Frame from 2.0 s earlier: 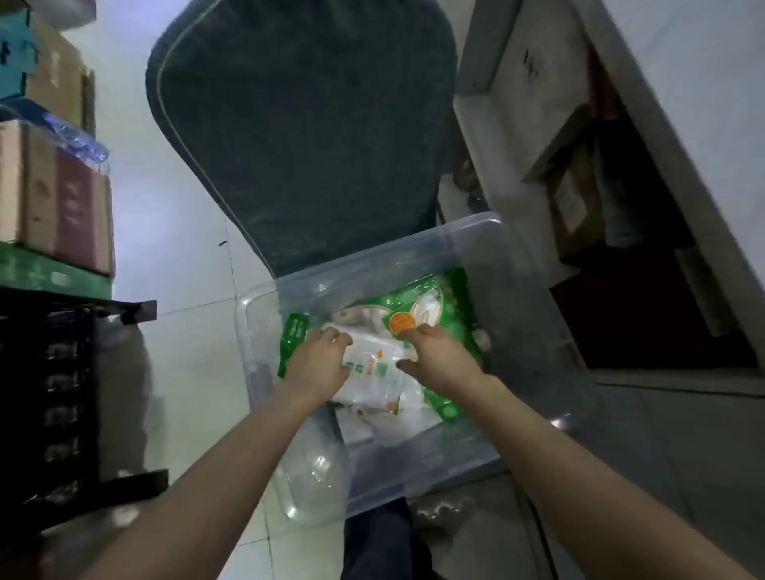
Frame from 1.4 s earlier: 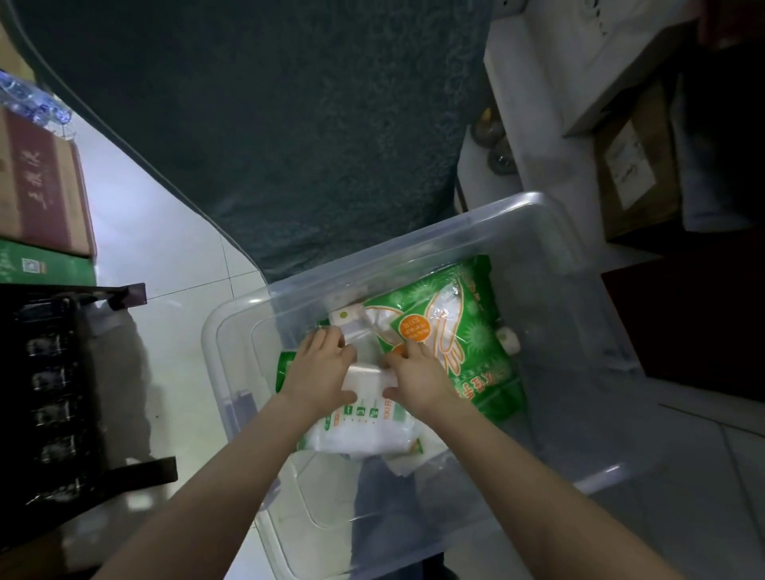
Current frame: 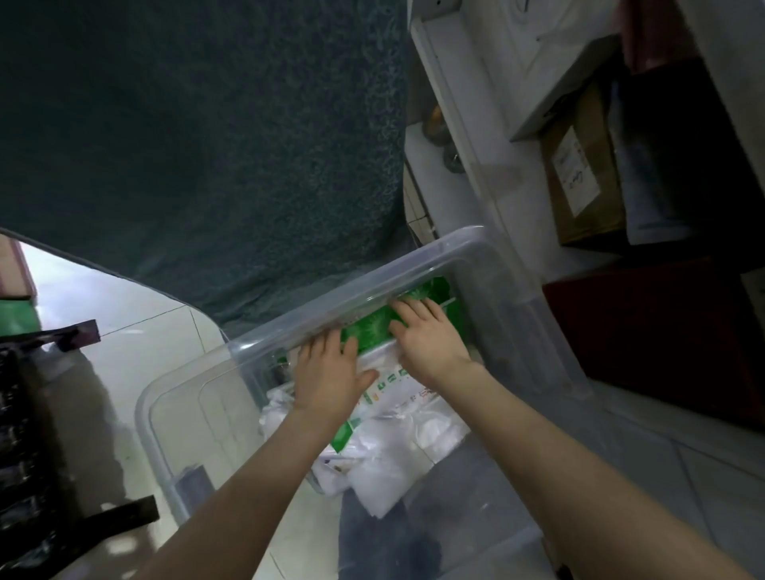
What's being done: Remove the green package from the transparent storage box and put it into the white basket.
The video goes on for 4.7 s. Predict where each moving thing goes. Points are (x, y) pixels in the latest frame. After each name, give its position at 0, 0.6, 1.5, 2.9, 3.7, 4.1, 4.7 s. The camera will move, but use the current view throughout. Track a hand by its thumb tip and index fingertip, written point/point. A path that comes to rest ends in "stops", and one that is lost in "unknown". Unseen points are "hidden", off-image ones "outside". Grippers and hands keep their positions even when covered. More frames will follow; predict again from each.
white glove package with green edges: (385, 385) (391, 392) outside outside outside hidden hidden
green glove package: (392, 323) (401, 357) hidden hidden hidden hidden hidden
left hand: (377, 368)/(350, 340) (380, 403)/(375, 363) outside outside unknown
right hand: (402, 345)/(391, 320) (416, 378)/(392, 354) outside outside unknown

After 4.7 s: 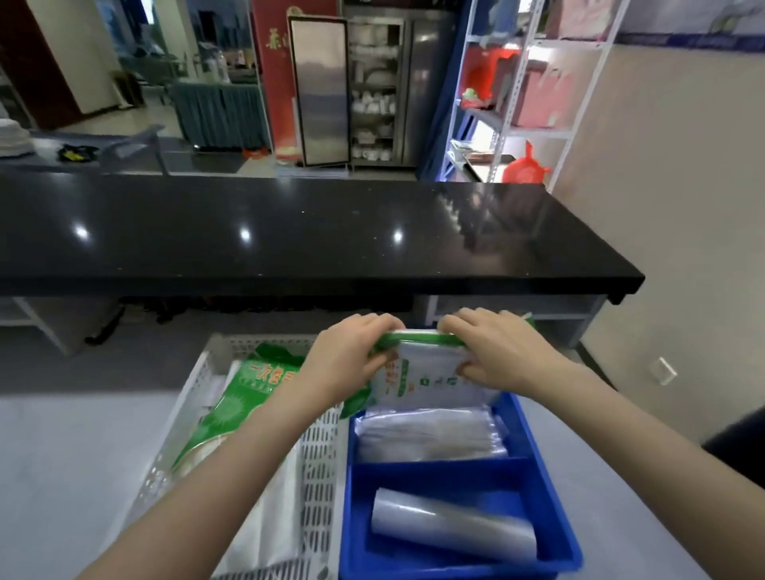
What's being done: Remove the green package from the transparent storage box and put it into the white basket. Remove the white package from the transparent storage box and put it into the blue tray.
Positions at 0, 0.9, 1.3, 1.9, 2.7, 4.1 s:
white glove package with green edges: (428, 373) (530, 332) (513, 329) (477, 331) (423, 350) (398, 367)
thin clear plastic gloves: (441, 372) (441, 372) (436, 385) (458, 384) (448, 402) (275, 461)
left hand: (395, 354)/(401, 330) (430, 379)/(428, 357) (437, 386)/(422, 391) (413, 383)/(421, 376) (400, 394)/(414, 379) (206, 479)/(224, 454)
right hand: (453, 368)/(436, 330) (552, 327)/(539, 302) (532, 325)/(518, 302) (496, 327)/(483, 301) (435, 352)/(417, 314) (232, 424)/(208, 401)

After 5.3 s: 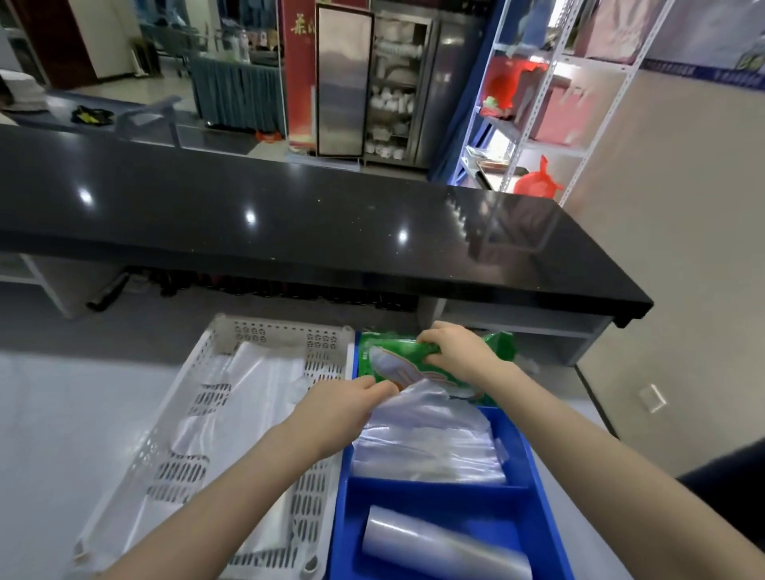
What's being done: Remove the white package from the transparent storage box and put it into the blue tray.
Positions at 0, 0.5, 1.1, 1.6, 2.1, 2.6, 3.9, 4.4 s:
thin clear plastic gloves: (424, 409) (442, 390) (436, 389) (424, 389) stops
left hand: (365, 404)/(396, 384) (382, 391)/(410, 371) (430, 391)/(427, 374) (405, 388)/(409, 373) (413, 395)/(408, 398) (401, 405)/(408, 394) (412, 405)/(409, 390) (410, 405)/(410, 387)
right hand: (428, 359)/(417, 341) (433, 332)/(432, 324) (467, 390)/(457, 383) (455, 406)/(448, 395) (449, 407)/(442, 395) (450, 398)/(444, 389) (431, 413)/(431, 394) (444, 410)/(439, 388)

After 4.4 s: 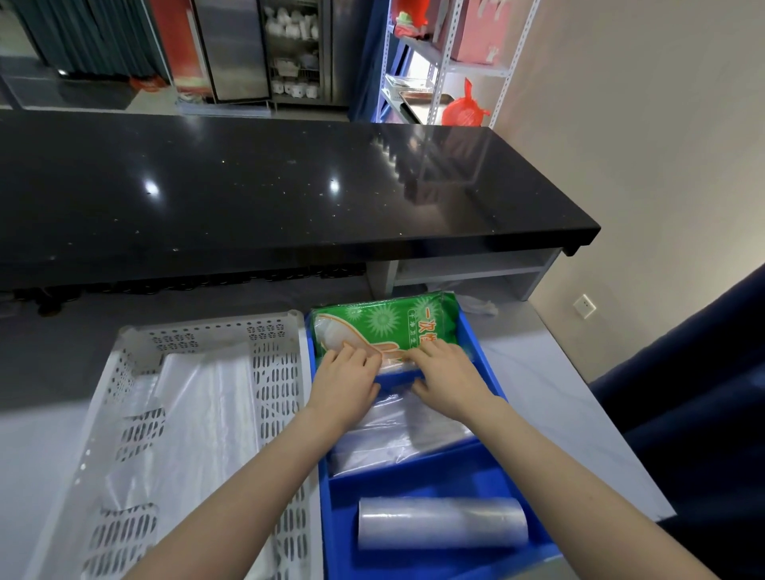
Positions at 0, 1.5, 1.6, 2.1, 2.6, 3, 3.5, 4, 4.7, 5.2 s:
left hand: (379, 381)/(376, 362) outside outside outside outside outside outside outside outside outside
right hand: (416, 378)/(405, 355) outside outside outside outside outside outside outside outside outside

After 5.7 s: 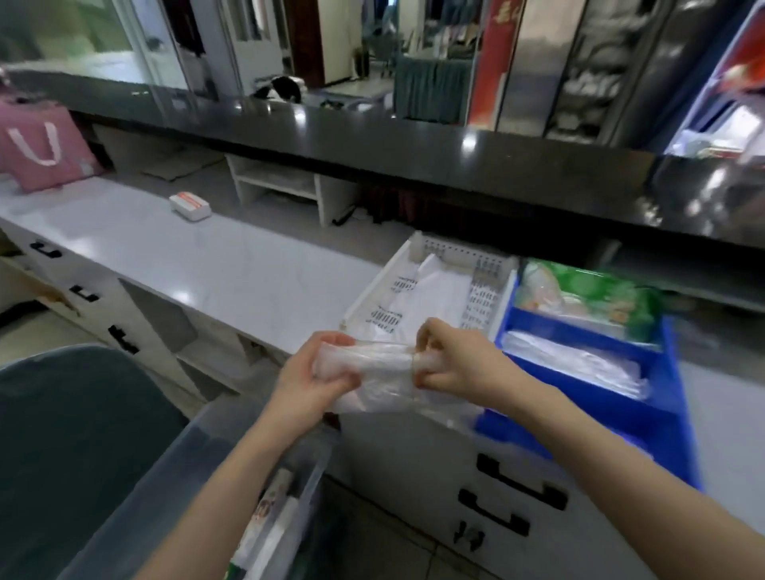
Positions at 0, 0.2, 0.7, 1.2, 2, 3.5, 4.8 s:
folded white bag bundle with rubber band: (380, 374) (527, 369) (675, 332) (645, 316) (659, 316) (571, 325) hidden
stack of clear plastic bags: (574, 364) (574, 364) (574, 364) (578, 370) (586, 369) (595, 368) (575, 363)
left hand: (364, 379)/(352, 347) (491, 365)/(480, 334) (573, 351)/(581, 336) (560, 370)/(568, 343) (563, 371)/(570, 362) (572, 360)/(589, 342) (549, 355)/(578, 338)
right hand: (415, 383)/(417, 350) (535, 381)/(520, 338) (709, 349)/(697, 325) (676, 334)/(669, 315) (687, 335)/(683, 320) (591, 351)/(581, 325) (596, 364)/(588, 343)

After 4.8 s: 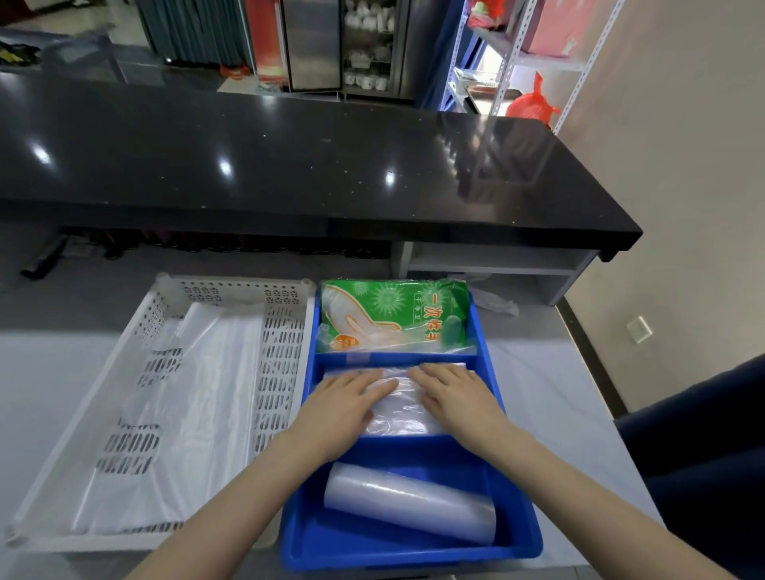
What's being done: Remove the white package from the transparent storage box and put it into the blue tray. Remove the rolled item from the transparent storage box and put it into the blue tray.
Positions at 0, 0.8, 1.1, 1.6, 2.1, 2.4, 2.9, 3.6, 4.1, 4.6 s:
stack of clear plastic bags: (400, 404) (430, 491) stops
white labeled bag roll: hidden hidden hidden outside outside outside outside outside outside (336, 575)
white labeled bag roll: hidden hidden outside outside outside outside outside (275, 513) (418, 455) (407, 454)
left hand: (371, 407)/(397, 373) outside/(153, 554) outside outside outside outside outside outside outside/(377, 510) outside/(381, 508)
right hand: (421, 396)/(410, 368) (211, 525)/(191, 497) outside outside outside outside outside (298, 572)/(281, 491) (423, 486)/(418, 433) (405, 484)/(390, 432)

